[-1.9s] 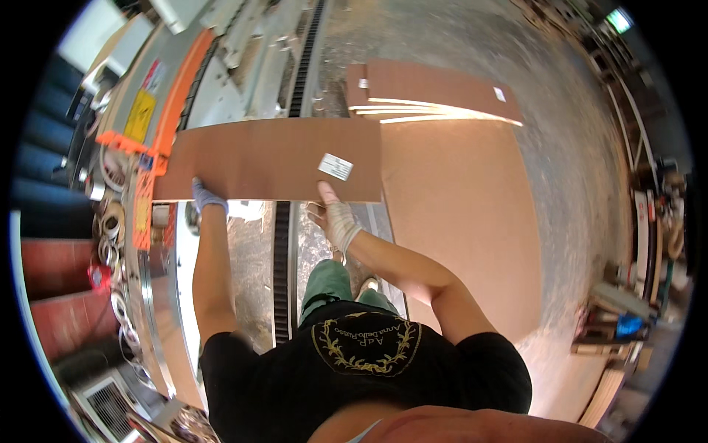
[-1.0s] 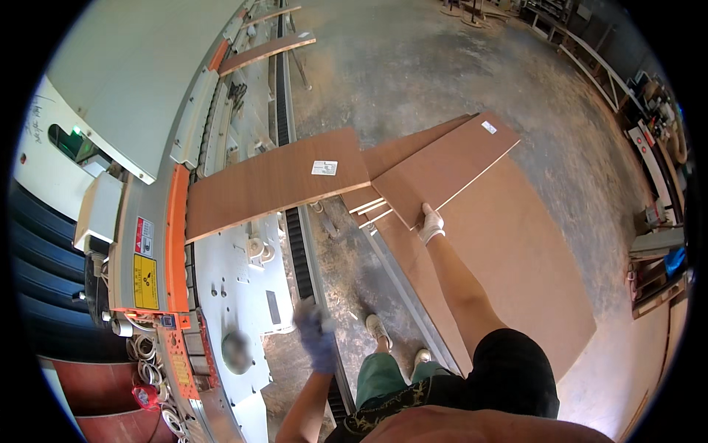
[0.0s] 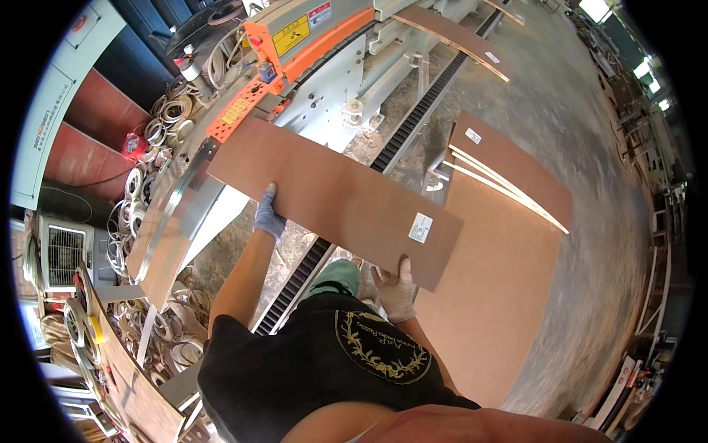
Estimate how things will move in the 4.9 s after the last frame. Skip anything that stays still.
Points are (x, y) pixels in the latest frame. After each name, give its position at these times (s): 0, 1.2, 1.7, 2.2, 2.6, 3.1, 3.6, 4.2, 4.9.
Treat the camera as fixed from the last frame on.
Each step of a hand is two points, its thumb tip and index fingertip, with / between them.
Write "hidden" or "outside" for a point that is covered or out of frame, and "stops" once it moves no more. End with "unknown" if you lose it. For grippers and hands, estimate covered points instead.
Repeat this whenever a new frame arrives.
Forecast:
narrow brown panel with label: (332, 199) (398, 19) (398, 19) (398, 19) (398, 19) (398, 19) (398, 19) hidden hidden
left hand: (271, 183)/(271, 181) (393, 329)/(406, 304) (431, 398)/(443, 384) (481, 387)/(476, 376) (561, 355)/(564, 341) (630, 243)/(629, 234) (625, 142)/(622, 140) (606, 73)/(604, 73) (590, 36)/(589, 36)
right hand: (407, 259)/(393, 251) (410, 391)/(416, 390) outside outside (557, 394)/(554, 394) (624, 275)/(622, 274) (634, 153)/(633, 152) (614, 79)/(614, 78) (595, 48)/(594, 48)

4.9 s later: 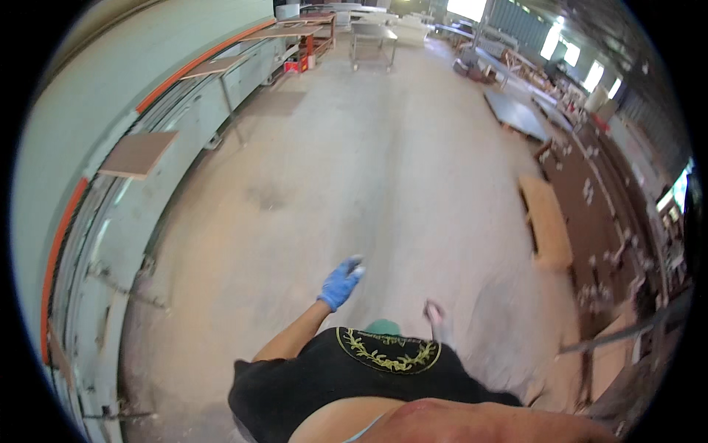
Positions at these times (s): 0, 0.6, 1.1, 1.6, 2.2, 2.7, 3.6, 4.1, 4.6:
large wide brown panel: (282, 31) (282, 31) (282, 31) (315, 43) (309, 40) (319, 29) stops
left hand: (362, 270)/(362, 261) (340, 80)/(336, 82) (317, 53)/(314, 55) (317, 43)/(310, 46) (315, 41)/(308, 43) (323, 37)/(317, 38) (307, 33)/(301, 31) (317, 35)/(310, 35) (311, 30)/(308, 30)
right hand: (427, 307)/(426, 302) (399, 90)/(399, 94) (367, 28)/(368, 30) (345, 33)/(346, 38) (336, 35)/(334, 36) (334, 31)/(333, 35) (336, 31)/(335, 30) stops

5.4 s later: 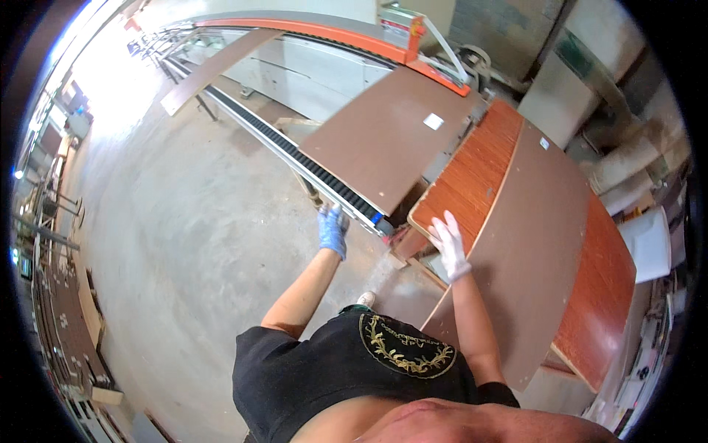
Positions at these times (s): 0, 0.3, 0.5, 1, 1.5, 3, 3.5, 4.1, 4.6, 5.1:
large wide brown panel: (531, 244) (531, 244) (531, 244) (531, 244) (518, 226) (515, 309) (485, 336) (477, 369) (491, 378) (406, 384)
medium brown panel with label: (387, 138) (436, 136) (487, 161) (556, 304) (569, 301) (520, 377) (489, 408) outside outside outside
left hand: (337, 205)/(328, 202) (331, 207)/(329, 213) (342, 205)/(344, 205) (402, 236)/(393, 225) (438, 297)/(432, 286) (407, 434)/(406, 426) outside (473, 431)/(467, 416) outside/(448, 435) (454, 421)/(447, 433)
right hand: (441, 223)/(444, 215) (424, 196)/(417, 194) (463, 211)/(456, 212) (540, 334)/(546, 332) (548, 340)/(545, 334) (571, 237)/(580, 221) (576, 219)/(567, 219) (562, 266)/(549, 268) (536, 307)/(524, 313) (477, 268)/(464, 262)

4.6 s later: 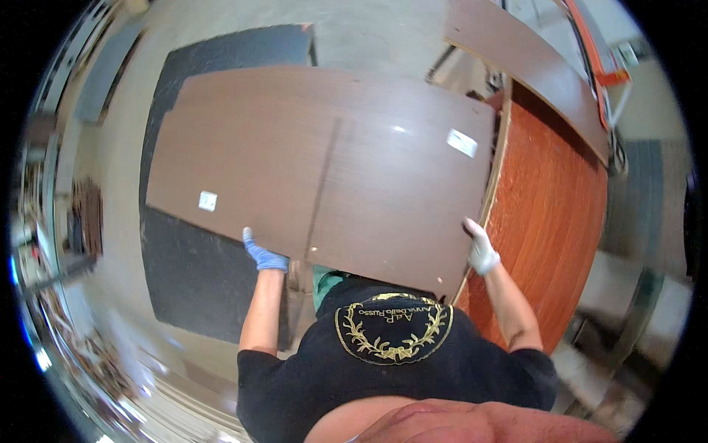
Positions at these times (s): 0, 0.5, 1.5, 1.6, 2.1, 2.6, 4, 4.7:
large wide brown panel: (371, 177) (430, 87) stops
medium brown panel with label: (238, 177) (217, 160) (217, 160) (217, 160) (217, 160) (217, 160) hidden hidden
long brown panel with label: (533, 69) (533, 69) (478, 167) (474, 165) (357, 147) (318, 144) (342, 103) (342, 103)
left hand: (245, 230)/(265, 212) (281, 229)/(262, 235) (366, 186)/(347, 174) (363, 189)/(347, 179) (239, 178)/(233, 190) (336, 186)/(313, 168) (323, 219)/(290, 204) (475, 129)/(465, 115)
right hand: (468, 220)/(451, 218) (473, 136)/(467, 136) (437, 203)/(416, 199) (437, 204)/(414, 201) (470, 191)/(458, 185) (447, 218)/(441, 212) (507, 235)/(528, 232) (518, 212)/(531, 210)

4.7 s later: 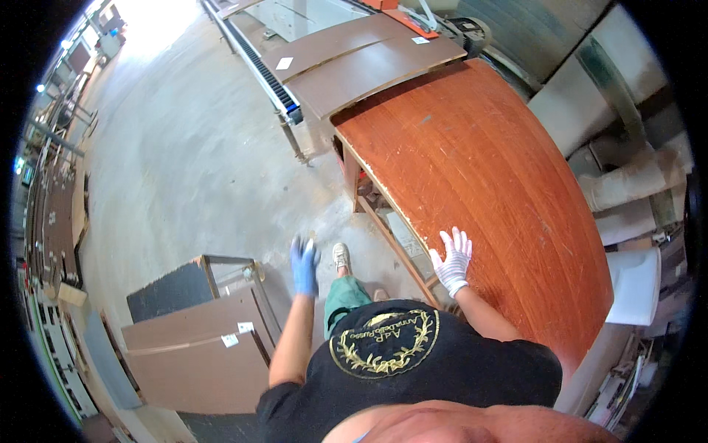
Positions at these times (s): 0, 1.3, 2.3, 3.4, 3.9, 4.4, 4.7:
narrow brown panel with label: (238, 7) (238, 7) (238, 7) (399, 47) (435, 49) (405, 94) (421, 84)
narrow brown panel with label: (332, 42) (353, 46) (426, 162) (386, 184) stops
left hand: (309, 245)/(294, 235) (301, 78)/(306, 80) (323, 206)/(317, 209) (361, 115)/(366, 119) (300, 191)/(304, 187) (286, 129)/(284, 125) (289, 76)/(295, 92)
right hand: (432, 251)/(444, 233) (431, 233)/(446, 220) (421, 213)/(446, 204) (396, 131)/(415, 130) (442, 183)/(456, 180) (433, 211)/(463, 206) (434, 214)/(465, 208)

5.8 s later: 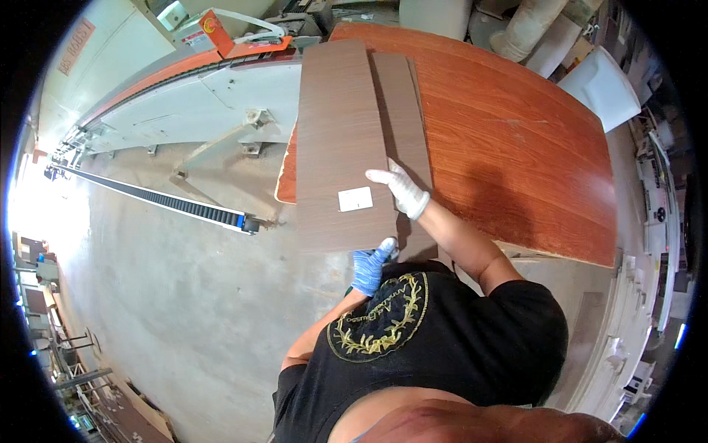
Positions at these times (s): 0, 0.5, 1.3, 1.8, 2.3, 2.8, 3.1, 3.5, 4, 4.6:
narrow brown panel with label: (343, 150) (388, 151) (413, 205) (476, 284) (438, 392) (374, 430) (386, 439) stops
red-brown wooden table: (470, 138) (470, 138) (470, 138) (470, 138) (470, 138) (470, 138) (470, 138) (468, 56) (447, 55) (403, 59)
left hand: (390, 240)/(390, 237) (377, 281)/(366, 265) (393, 263)/(395, 248) (430, 351)/(419, 331) (415, 372)/(400, 354) (394, 400)/(390, 419) (380, 335)/(355, 349) (372, 131)/(382, 133) (380, 120)/(393, 105) (376, 166)/(388, 161)
right hand: (370, 170)/(363, 156) (424, 181)/(438, 165) (354, 119)/(335, 107) (374, 189)/(366, 195) (371, 318)/(374, 300) (384, 306)/(369, 299) (486, 146)/(476, 157) (540, 143)/(525, 139) (544, 138)/(529, 143) (494, 187)/(495, 191)

